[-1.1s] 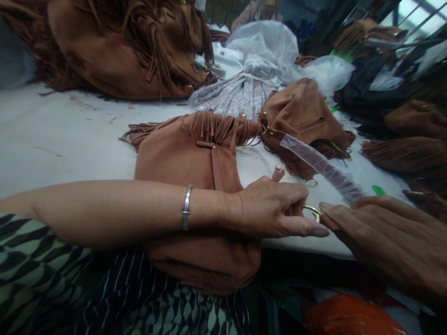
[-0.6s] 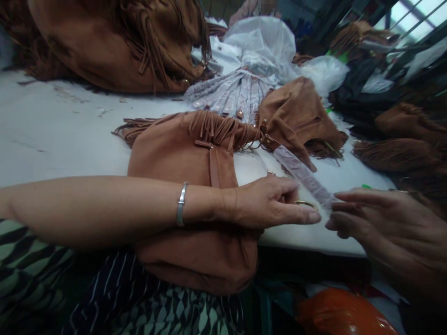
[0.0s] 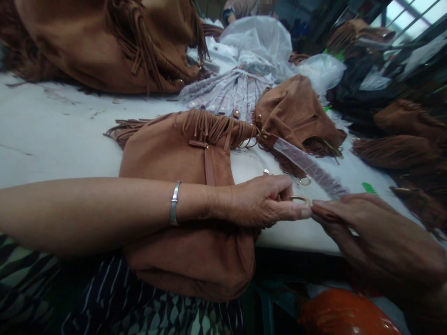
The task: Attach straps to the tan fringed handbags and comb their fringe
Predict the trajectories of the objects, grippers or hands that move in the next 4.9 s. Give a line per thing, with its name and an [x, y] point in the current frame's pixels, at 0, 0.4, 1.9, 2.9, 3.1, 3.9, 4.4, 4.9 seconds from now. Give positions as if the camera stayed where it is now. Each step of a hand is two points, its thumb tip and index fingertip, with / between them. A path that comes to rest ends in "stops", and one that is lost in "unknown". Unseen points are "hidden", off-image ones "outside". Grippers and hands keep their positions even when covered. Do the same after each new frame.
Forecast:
tan fringed handbag: [187, 191] [187, 192] [185, 191] [187, 200] [186, 202] [192, 204] stops
plastic-wrapped tan strap: [313, 171] [319, 169] [323, 172] [293, 164] [289, 163] [288, 157] [286, 156] [283, 161]
left hand: [324, 214]/[289, 207] [315, 218]/[286, 209] [309, 227]/[292, 212] [320, 219]/[292, 218] [314, 205]/[286, 206] [306, 208]/[282, 186] [298, 191]/[283, 185] [285, 189]/[277, 178]
right hand: [322, 216]/[311, 210] [328, 219]/[313, 213] [334, 240]/[319, 219] unknown

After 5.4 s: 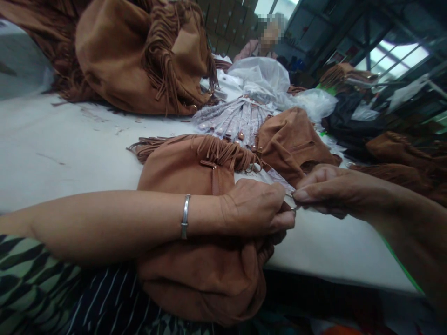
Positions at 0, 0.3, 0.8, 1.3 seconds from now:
plastic-wrapped tan strap: [281, 181] [275, 183] [293, 181] [294, 175]
left hand: [290, 213]/[273, 205] [283, 208]/[269, 196] [298, 220]/[285, 217] [308, 232]/[294, 219]
right hand: [291, 198]/[320, 210] [286, 204]/[298, 227] [311, 203]/[320, 215] [311, 207]/[319, 212]

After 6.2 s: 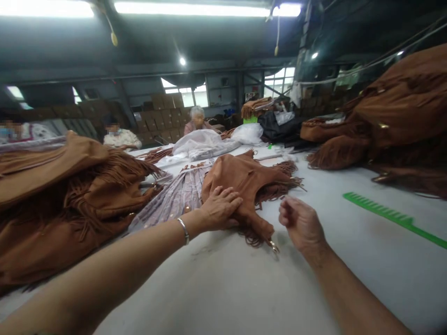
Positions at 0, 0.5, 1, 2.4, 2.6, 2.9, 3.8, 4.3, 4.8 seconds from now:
tan fringed handbag: [243, 186] [248, 161] [128, 294] [143, 296] [142, 295] [115, 315] hidden hidden outside
plastic-wrapped tan strap: hidden hidden hidden [211, 188] [214, 185] [218, 187] outside hidden [263, 219]
left hand: [239, 226]/[242, 206] [218, 110]/[214, 115] [137, 152]/[132, 163] [194, 231]/[193, 221] [190, 227]/[189, 220] [185, 209]/[181, 224] [170, 257]/[162, 287] outside [175, 209]/[175, 214]
right hand: [286, 198]/[287, 204] [306, 197]/[304, 202] [260, 227]/[260, 226] [212, 196]/[220, 199] [216, 192]/[221, 197] [226, 191]/[234, 201] unknown

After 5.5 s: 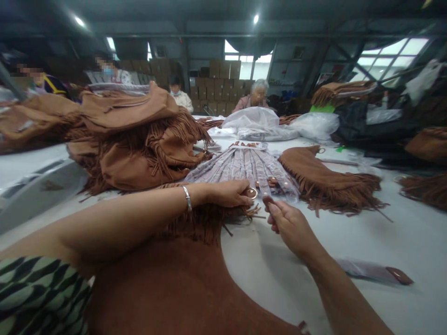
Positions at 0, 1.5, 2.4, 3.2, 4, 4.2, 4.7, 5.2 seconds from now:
tan fringed handbag: [175, 279] [148, 285] [146, 294] [146, 295] [142, 297] [143, 298] [142, 300] [143, 296]
plastic-wrapped tan strap: [335, 263] [280, 239] [274, 268] [284, 269] [281, 272] [279, 272] [273, 267] [272, 267]
left hand: [251, 202]/[246, 197] [244, 240]/[242, 226] [250, 232]/[240, 222] [242, 230]/[240, 224] [239, 237]/[242, 229] [237, 237]/[242, 229] [237, 237]/[240, 229] [236, 234]/[240, 228]
right hand: [268, 204]/[265, 214] [240, 219]/[250, 229] [241, 214]/[253, 224] [243, 238]/[256, 257] [240, 244]/[256, 265] [240, 245]/[255, 265] [241, 248]/[254, 261] [239, 245]/[250, 261]

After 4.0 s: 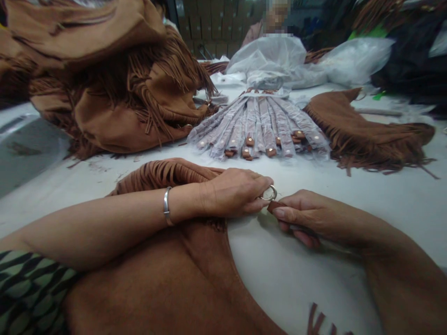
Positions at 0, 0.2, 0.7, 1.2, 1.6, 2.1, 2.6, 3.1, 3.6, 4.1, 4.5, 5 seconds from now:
tan fringed handbag: [161, 265] [162, 267] [162, 269] [162, 265] [161, 266] [161, 266] [163, 264] [160, 270] [161, 257] [159, 266] [158, 259] [192, 222]
plastic-wrapped tan strap: [332, 244] [329, 244] [325, 240] [320, 238] [319, 237] [317, 234] [326, 236] [337, 237] [324, 236] [324, 232] [328, 225] [353, 199]
left hand: [265, 202]/[266, 193] [263, 202]/[266, 193] [262, 202]/[265, 193] [261, 198]/[264, 192] [260, 197]/[264, 191] [257, 204]/[264, 200] [262, 200]/[259, 197] [270, 207]/[260, 199] [263, 197]/[258, 197] [258, 220]/[261, 214] [270, 206]/[267, 196] [275, 172]/[270, 171]
right hand: [269, 210]/[286, 230] [269, 211]/[284, 231] [272, 215]/[285, 228] [266, 211]/[278, 227] [264, 209]/[280, 223] [266, 203]/[285, 220] [271, 199]/[286, 216] [280, 200]/[295, 216] [272, 194]/[287, 219] [279, 216]/[295, 227] [280, 195]/[291, 209] [359, 217]/[352, 208]

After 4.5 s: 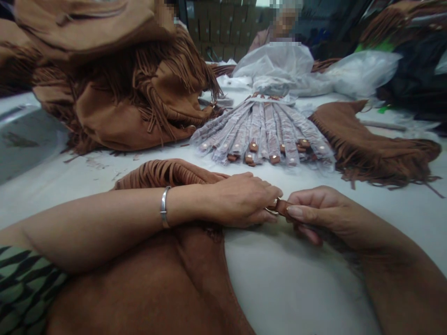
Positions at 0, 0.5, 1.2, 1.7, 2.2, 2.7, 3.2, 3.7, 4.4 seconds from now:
tan fringed handbag: [154, 267] [193, 231] [219, 278] [219, 278] [219, 278] [219, 278] [219, 278] [221, 290] [207, 267]
plastic-wrapped tan strap: [339, 245] [363, 217] [372, 187] [365, 179] [306, 149] [314, 159] [360, 184] outside [417, 178]
left hand: [275, 218]/[271, 207] [282, 182]/[276, 180] [412, 265]/[361, 266] [373, 209]/[373, 214] [327, 141]/[332, 155] [332, 155]/[328, 168] outside/[438, 289] outside [371, 272]/[375, 270]
right hand: [287, 208]/[297, 223] [368, 236]/[361, 225] [364, 179]/[352, 187] [363, 185]/[348, 185] [320, 200]/[306, 209] [306, 212]/[298, 227] [336, 208]/[342, 212] [426, 229]/[417, 214] [393, 220]/[377, 204]

